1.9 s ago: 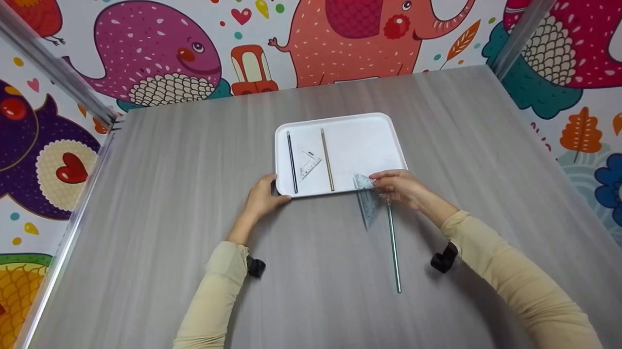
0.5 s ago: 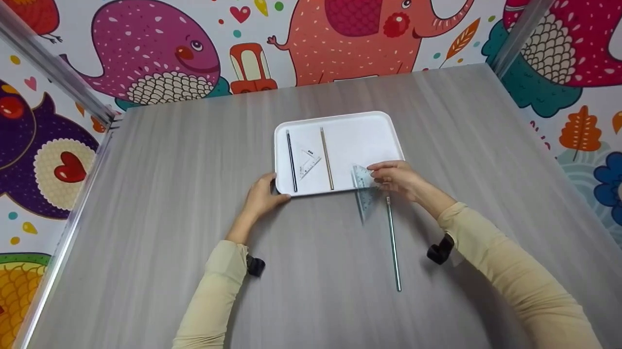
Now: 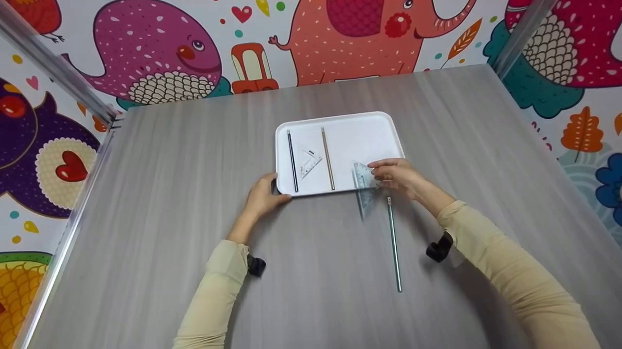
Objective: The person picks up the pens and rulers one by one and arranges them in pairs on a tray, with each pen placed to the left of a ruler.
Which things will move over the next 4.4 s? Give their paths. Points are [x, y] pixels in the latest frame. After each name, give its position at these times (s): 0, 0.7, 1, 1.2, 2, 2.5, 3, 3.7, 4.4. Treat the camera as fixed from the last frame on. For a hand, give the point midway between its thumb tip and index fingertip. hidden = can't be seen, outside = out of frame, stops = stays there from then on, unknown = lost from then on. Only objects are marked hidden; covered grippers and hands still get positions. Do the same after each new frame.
blue transparent triangle ruler: [365, 182] [363, 175] [359, 171] [358, 169] [354, 161] [351, 158] [347, 156] [345, 153] [342, 154]
right hand: [370, 175] [368, 168] [366, 164] [364, 163] [361, 155] [357, 152] [354, 149] [350, 146] [346, 148]

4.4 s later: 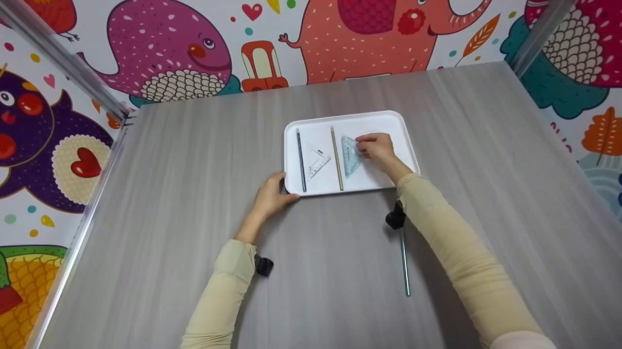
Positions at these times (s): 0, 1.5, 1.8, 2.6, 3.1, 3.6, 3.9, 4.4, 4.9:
right hand: [356, 148] [353, 144] [350, 151] [349, 174] [350, 181] [354, 185] [360, 190] [370, 202] [380, 217]

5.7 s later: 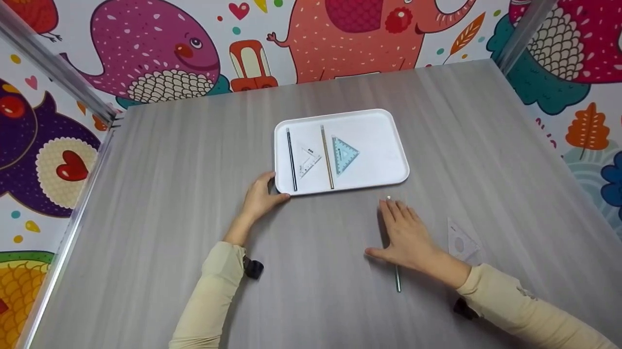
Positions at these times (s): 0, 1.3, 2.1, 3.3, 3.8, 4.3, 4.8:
green pencil: [397, 270] [397, 270] [407, 242] [403, 250] [399, 250] [393, 248] [391, 242]
right hand: [374, 231] [387, 247] [407, 255] [397, 261] [391, 262] [387, 261] [387, 256]

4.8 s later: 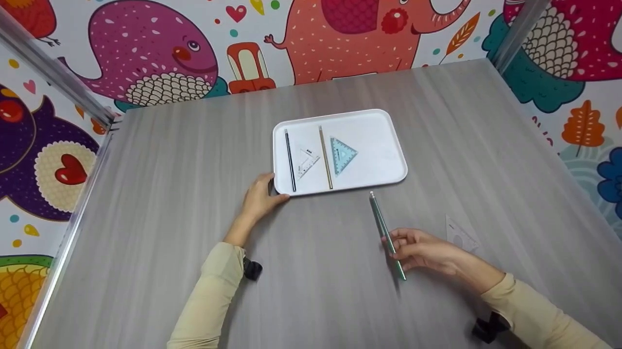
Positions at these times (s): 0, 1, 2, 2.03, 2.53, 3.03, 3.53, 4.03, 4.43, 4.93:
green pencil: [388, 236] [385, 228] [386, 214] [386, 214] [387, 212] [387, 206] [386, 202] [384, 198] [384, 193] [385, 191]
right hand: [386, 255] [383, 246] [383, 232] [383, 232] [384, 229] [384, 222] [384, 219] [384, 214] [382, 209] [385, 207]

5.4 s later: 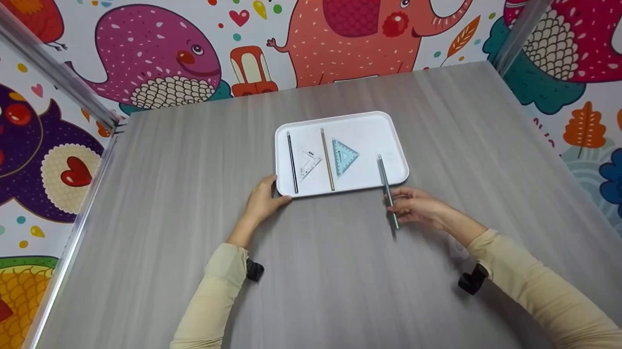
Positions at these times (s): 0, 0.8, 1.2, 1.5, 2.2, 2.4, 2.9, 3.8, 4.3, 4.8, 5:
green pencil: [389, 191] [384, 185] [384, 181] [383, 177] [380, 171] [378, 170] [375, 166] [370, 157] [366, 155] stops
right hand: [389, 207] [384, 200] [384, 198] [383, 194] [380, 188] [379, 185] [375, 182] [370, 174] [367, 171] stops

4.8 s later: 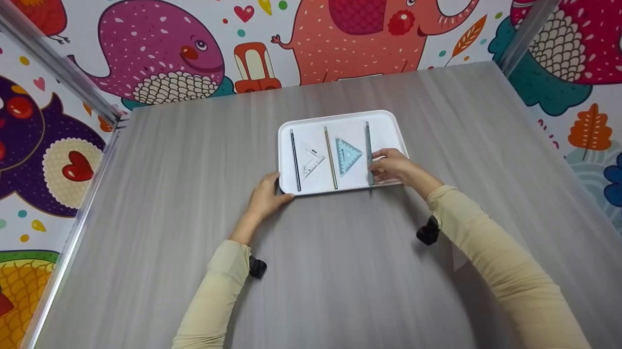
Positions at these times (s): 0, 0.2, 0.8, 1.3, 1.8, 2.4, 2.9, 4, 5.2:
right hand: [369, 169] [368, 168] [370, 167] [370, 170] [372, 171] [371, 169] [370, 167] [373, 165] [382, 185]

